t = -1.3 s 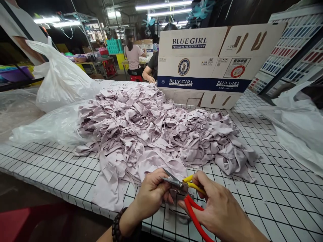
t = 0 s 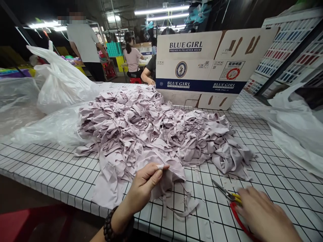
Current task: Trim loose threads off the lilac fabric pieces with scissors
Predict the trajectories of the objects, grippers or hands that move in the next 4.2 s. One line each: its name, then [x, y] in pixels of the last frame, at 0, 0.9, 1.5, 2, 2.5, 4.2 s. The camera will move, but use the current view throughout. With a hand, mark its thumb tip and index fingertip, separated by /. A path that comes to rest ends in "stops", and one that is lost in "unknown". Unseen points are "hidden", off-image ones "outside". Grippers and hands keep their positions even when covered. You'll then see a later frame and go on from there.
lilac fabric piece: [161, 169] [172, 164] [178, 161] [122, 89] [137, 98] hidden
left hand: [161, 171]/[169, 167] [158, 177]/[154, 160] [167, 172]/[171, 159] [107, 74]/[117, 73] [137, 99]/[136, 99] [147, 157]/[153, 150]
right hand: [231, 199]/[230, 196] [188, 149]/[190, 147] [190, 151]/[186, 152] unknown

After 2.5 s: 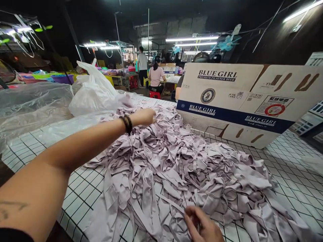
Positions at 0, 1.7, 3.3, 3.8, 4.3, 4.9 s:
lilac fabric piece: hidden [182, 231] [211, 231] [230, 189] [197, 227] [174, 225]
left hand: [157, 122]/[156, 121] [157, 195]/[164, 188] [167, 233]/[157, 230] [149, 195]/[142, 189] outside outside
right hand: [182, 212]/[181, 212] [179, 217]/[181, 219] [249, 201]/[242, 195] unknown

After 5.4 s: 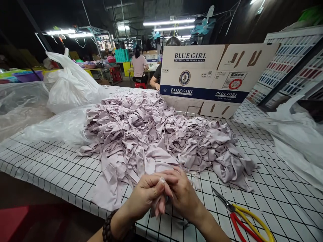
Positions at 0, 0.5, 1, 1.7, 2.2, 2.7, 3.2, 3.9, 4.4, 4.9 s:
red and yellow handled scissors: [239, 215] [237, 214] [221, 207] [190, 192] [190, 195] [189, 194] [188, 195] [189, 199] [211, 195] [238, 207]
lilac fabric piece: [160, 165] [166, 171] [165, 169] [164, 166] [164, 166] [163, 166] [163, 167] [164, 168] [164, 168] [159, 167]
left hand: [166, 181]/[170, 198] [174, 179]/[174, 190] [177, 179]/[181, 189] [175, 183]/[179, 196] [176, 185]/[180, 199] [175, 188]/[178, 201] [175, 190]/[177, 204] [174, 189]/[177, 205] [172, 186]/[172, 203] [138, 175]/[142, 188]
right hand: [163, 184]/[156, 187] [248, 228]/[248, 224] unknown

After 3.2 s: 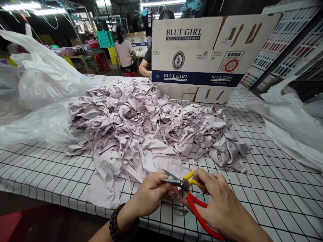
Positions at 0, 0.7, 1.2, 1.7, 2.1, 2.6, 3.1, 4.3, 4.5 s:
red and yellow handled scissors: [191, 190] [192, 192] [213, 184] [242, 195] [242, 195] [242, 195] [242, 195] [241, 202] [241, 202]
lilac fabric piece: [161, 160] [162, 161] [162, 162] [157, 161] [153, 162] [149, 166] [147, 169] [147, 163] [147, 162]
left hand: [175, 183]/[178, 196] [175, 182]/[178, 198] [172, 180]/[173, 197] [134, 173]/[139, 186] [127, 156]/[129, 163] [177, 193]/[181, 197] [174, 178]/[181, 180] [174, 175]/[175, 185] [174, 174]/[177, 183]
right hand: [184, 194]/[195, 189] [185, 195]/[197, 194] [203, 182]/[220, 190] unknown

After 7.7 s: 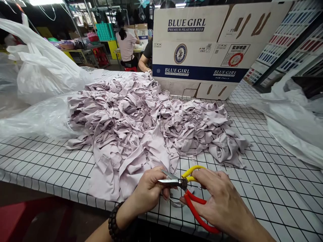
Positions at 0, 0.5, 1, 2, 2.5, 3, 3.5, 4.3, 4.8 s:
red and yellow handled scissors: [189, 188] [193, 187] [188, 185] [188, 190] [189, 191] [227, 181] [231, 187] stops
lilac fabric piece: [145, 157] [145, 157] [145, 157] [144, 157] [144, 157] [146, 161] [148, 169] [158, 183] [108, 25]
left hand: [167, 180]/[172, 195] [158, 184]/[170, 193] [157, 187]/[171, 194] [170, 181]/[177, 193] [173, 182]/[176, 194] [166, 181]/[167, 193] [127, 158]/[129, 156] [150, 196]/[147, 175] unknown
right hand: [185, 193]/[193, 186] [188, 193]/[195, 180] [188, 190]/[193, 181] [182, 196]/[195, 194] [183, 196]/[200, 198] [226, 182]/[232, 184] [176, 163]/[175, 166] [162, 178]/[160, 174] [112, 37]/[113, 44]

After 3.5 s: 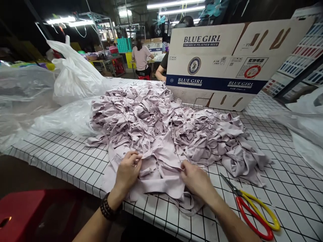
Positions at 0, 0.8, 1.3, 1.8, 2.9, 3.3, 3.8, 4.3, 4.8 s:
lilac fabric piece: [159, 171] [171, 184] [135, 44] hidden hidden hidden hidden hidden hidden
lilac fabric piece: hidden hidden hidden [162, 105] [179, 181] [180, 180] [171, 154] [169, 160] [164, 159]
left hand: [138, 159]/[141, 158] [161, 196]/[159, 175] unknown
right hand: [186, 170]/[184, 172] [173, 182]/[171, 178] [136, 53]/[136, 59] [165, 106]/[169, 110] [184, 158]/[181, 159] [182, 154]/[170, 154] [219, 151]/[213, 149] [187, 177]/[183, 178] [177, 173]/[168, 170]

